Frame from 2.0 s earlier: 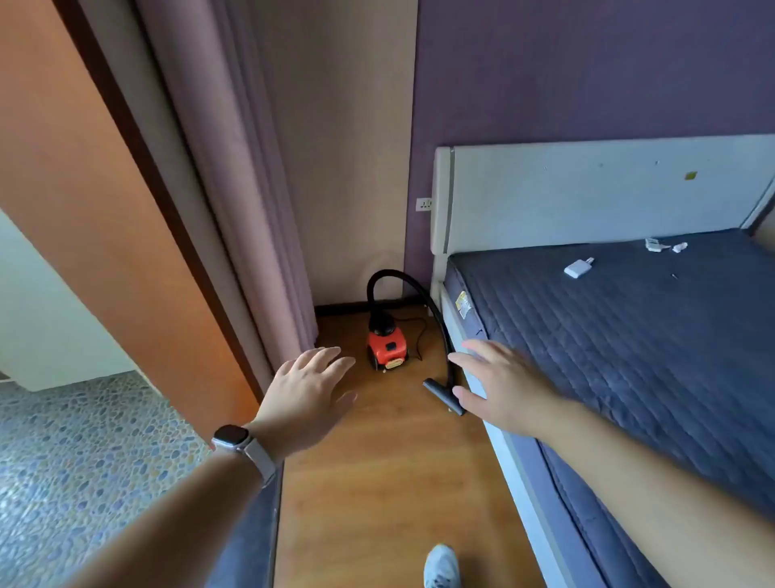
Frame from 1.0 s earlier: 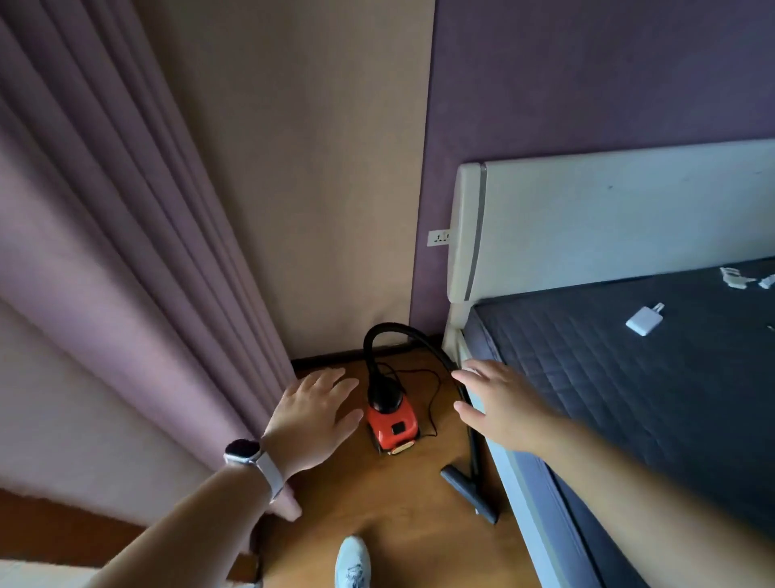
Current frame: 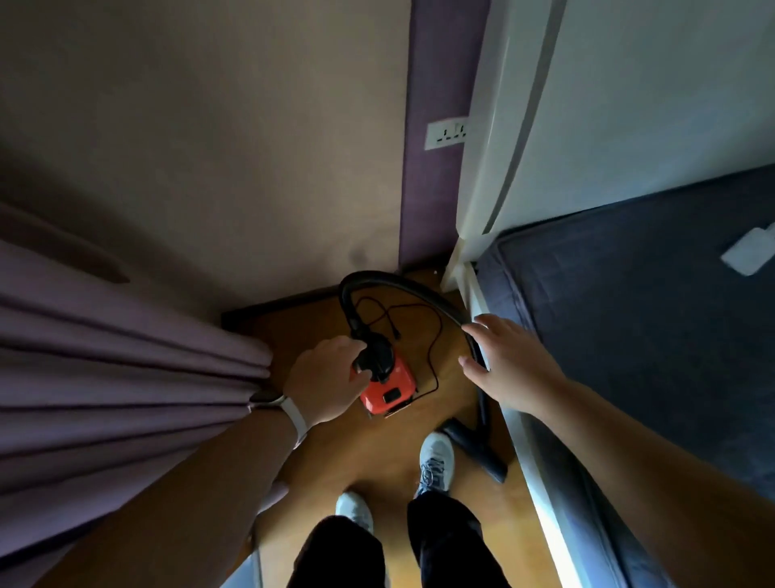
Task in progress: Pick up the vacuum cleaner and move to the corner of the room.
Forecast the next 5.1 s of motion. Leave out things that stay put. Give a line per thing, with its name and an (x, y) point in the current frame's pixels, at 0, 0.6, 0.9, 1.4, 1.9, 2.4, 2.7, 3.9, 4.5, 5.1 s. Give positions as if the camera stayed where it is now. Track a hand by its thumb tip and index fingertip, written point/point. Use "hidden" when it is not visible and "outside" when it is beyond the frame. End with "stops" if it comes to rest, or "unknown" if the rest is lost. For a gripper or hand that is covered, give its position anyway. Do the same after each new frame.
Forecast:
red and black vacuum cleaner: (386, 377) (386, 377) (386, 377) (386, 377) (386, 377) (386, 377) (383, 374) (369, 383) (363, 336) (412, 301)
black ribbed vacuum hose with nozzle: (443, 304) (443, 304) (443, 304) (422, 295) (418, 293) (407, 284) (392, 293) (393, 277) (472, 135) outside
black power cord with plug: (436, 319) (436, 319) (436, 319) (436, 319) (436, 319) (391, 314) (387, 318) (394, 312) (422, 222) (552, 151)
left hand: (369, 366)/(364, 339) (380, 341)/(374, 332) (372, 327)/(364, 321) (382, 326)/(377, 320) (387, 318)/(383, 319) (375, 324)/(373, 330) (376, 351)/(364, 355) (367, 348)/(362, 352) (377, 266)/(366, 267) (473, 171)/(455, 194)
right hand: (459, 356)/(464, 323) (432, 328)/(441, 304) (433, 318)/(443, 296) (444, 331)/(451, 317) (436, 323)/(442, 317) (422, 319)/(427, 314) (413, 333)/(418, 323) (417, 343)/(423, 338) (455, 290)/(476, 291) (606, 228)/(646, 234)

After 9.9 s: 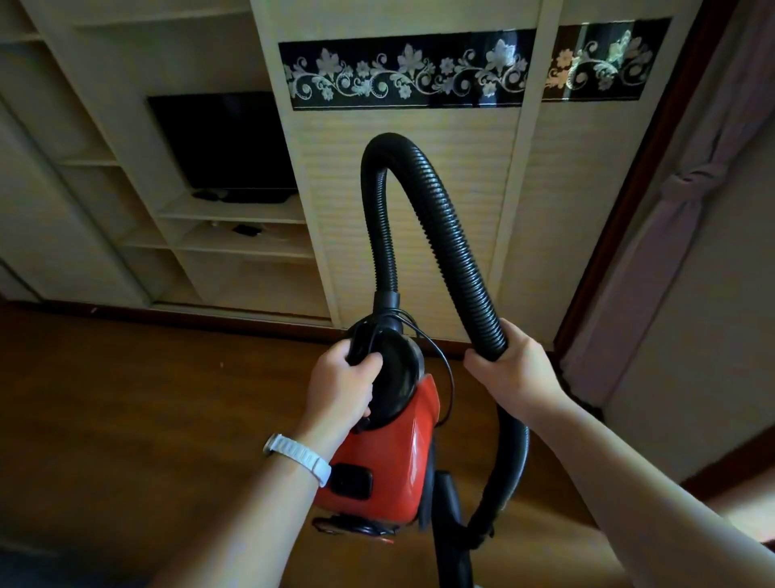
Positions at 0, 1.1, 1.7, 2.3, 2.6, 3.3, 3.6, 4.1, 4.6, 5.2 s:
red and black vacuum cleaner: (381, 427) (275, 284) (192, 257) (138, 245) (94, 255) outside outside outside outside outside
black ribbed vacuum hose with nozzle: (449, 246) (274, 173) (184, 161) (88, 150) (29, 165) outside outside outside outside outside
black power cord with plug: (441, 356) (293, 236) (208, 219) (137, 209) (89, 221) outside outside outside outside outside
left hand: (374, 354)/(378, 356) (254, 248)/(256, 248) (171, 227)/(173, 223) (101, 221)/(103, 227) (51, 237)/(56, 235) outside outside outside outside outside
right hand: (467, 355)/(475, 339) (303, 231)/(306, 223) (219, 207)/(225, 202) (139, 192)/(144, 183) (90, 205)/(91, 195) outside outside outside outside outside

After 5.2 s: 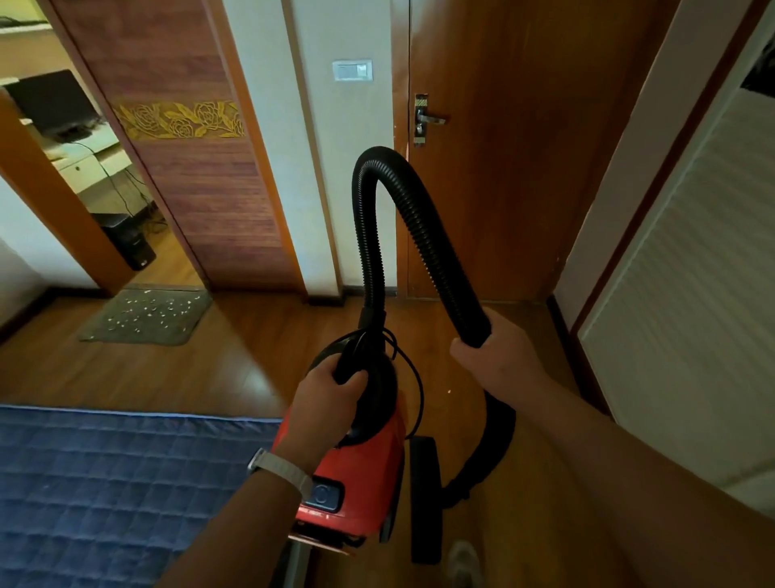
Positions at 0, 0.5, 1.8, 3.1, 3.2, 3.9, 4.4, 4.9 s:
red and black vacuum cleaner: (352, 445) (383, 321) (238, 220) (134, 202) (113, 208) (6, 221) outside outside
black ribbed vacuum hose with nozzle: (437, 245) (416, 174) (222, 125) (68, 128) (48, 134) outside outside outside
black power cord with plug: (413, 369) (417, 268) (251, 183) (124, 175) (105, 181) (2, 193) outside outside
left hand: (361, 371)/(361, 372) (374, 273)/(375, 271) (220, 195)/(221, 193) (100, 187)/(101, 185) (80, 195)/(82, 192) outside outside outside
right hand: (452, 345)/(462, 341) (434, 243)/(438, 232) (257, 170)/(260, 164) (124, 161)/(120, 155) (106, 168)/(106, 161) (3, 176)/(1, 171) outside outside

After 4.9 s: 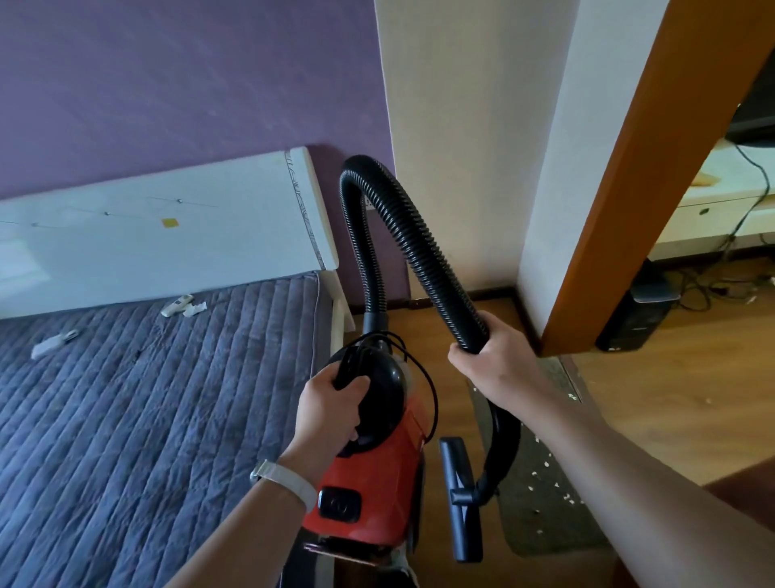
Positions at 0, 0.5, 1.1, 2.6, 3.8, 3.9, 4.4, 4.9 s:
red and black vacuum cleaner: (369, 452) (323, 300) (345, 238) (413, 277) (430, 307) stops
black ribbed vacuum hose with nozzle: (421, 252) (374, 163) (390, 137) (453, 220) (466, 260) (466, 261) (473, 262) (466, 264)
black power cord with plug: (425, 375) (376, 264) (387, 218) (441, 275) (454, 297) (454, 297) (463, 305) (459, 303)
left hand: (361, 374)/(365, 372) (337, 267)/(339, 267) (355, 219)/(358, 215) (423, 272)/(424, 270) (436, 300)/(437, 299) (435, 300)/(436, 299) (447, 302)/(449, 298) (439, 299)/(439, 301)
right hand: (451, 348)/(456, 337) (402, 246)/(407, 236) (410, 201)/(414, 193) (462, 249)/(466, 243) (478, 284)/(482, 280) (478, 284)/(482, 280) (483, 284)/(487, 280) (475, 286)/(484, 278)

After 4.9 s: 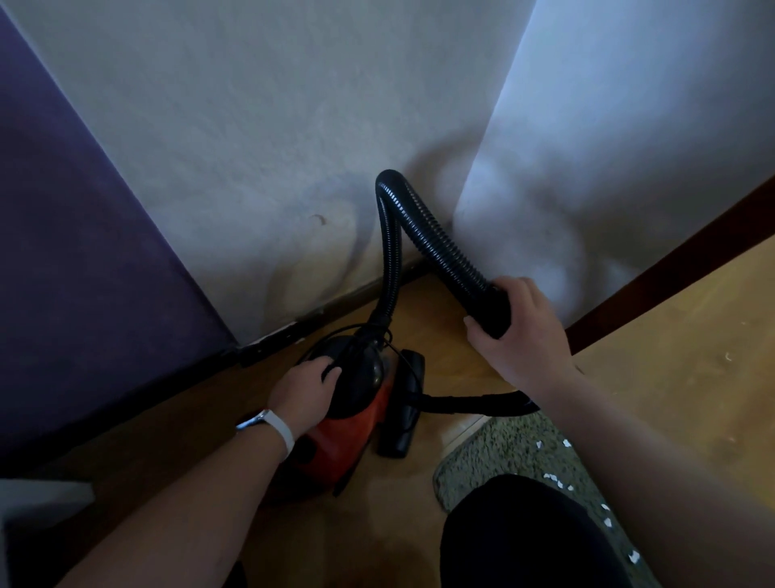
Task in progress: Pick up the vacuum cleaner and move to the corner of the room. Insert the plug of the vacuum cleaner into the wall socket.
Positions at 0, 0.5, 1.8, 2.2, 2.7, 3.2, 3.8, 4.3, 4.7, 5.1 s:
red and black vacuum cleaner: (339, 412) (315, 428) (315, 428) (315, 423) (321, 418) (340, 388) (327, 377) (299, 396) stops
black power cord with plug: (391, 352) (380, 366) (323, 385) (281, 416) (259, 406) (188, 388) (188, 388) (207, 402) (161, 381) (176, 367)
left hand: (336, 364)/(332, 360) (326, 354)/(329, 374) (354, 419)/(353, 423) (307, 441)/(300, 462) (284, 434)/(269, 459) (197, 408)/(184, 433) (214, 408)/(204, 425) (228, 401)/(217, 410) (176, 386)/(168, 389) (74, 383)/(57, 441)
right hand: (469, 320)/(489, 285) (377, 378)/(376, 342) (328, 363)/(321, 377) (313, 405)/(321, 388) (324, 408)/(337, 392) (351, 369)/(367, 358) (335, 367)/(342, 354) (205, 385)/(201, 369) (151, 382)/(186, 394) (263, 328)/(302, 342)

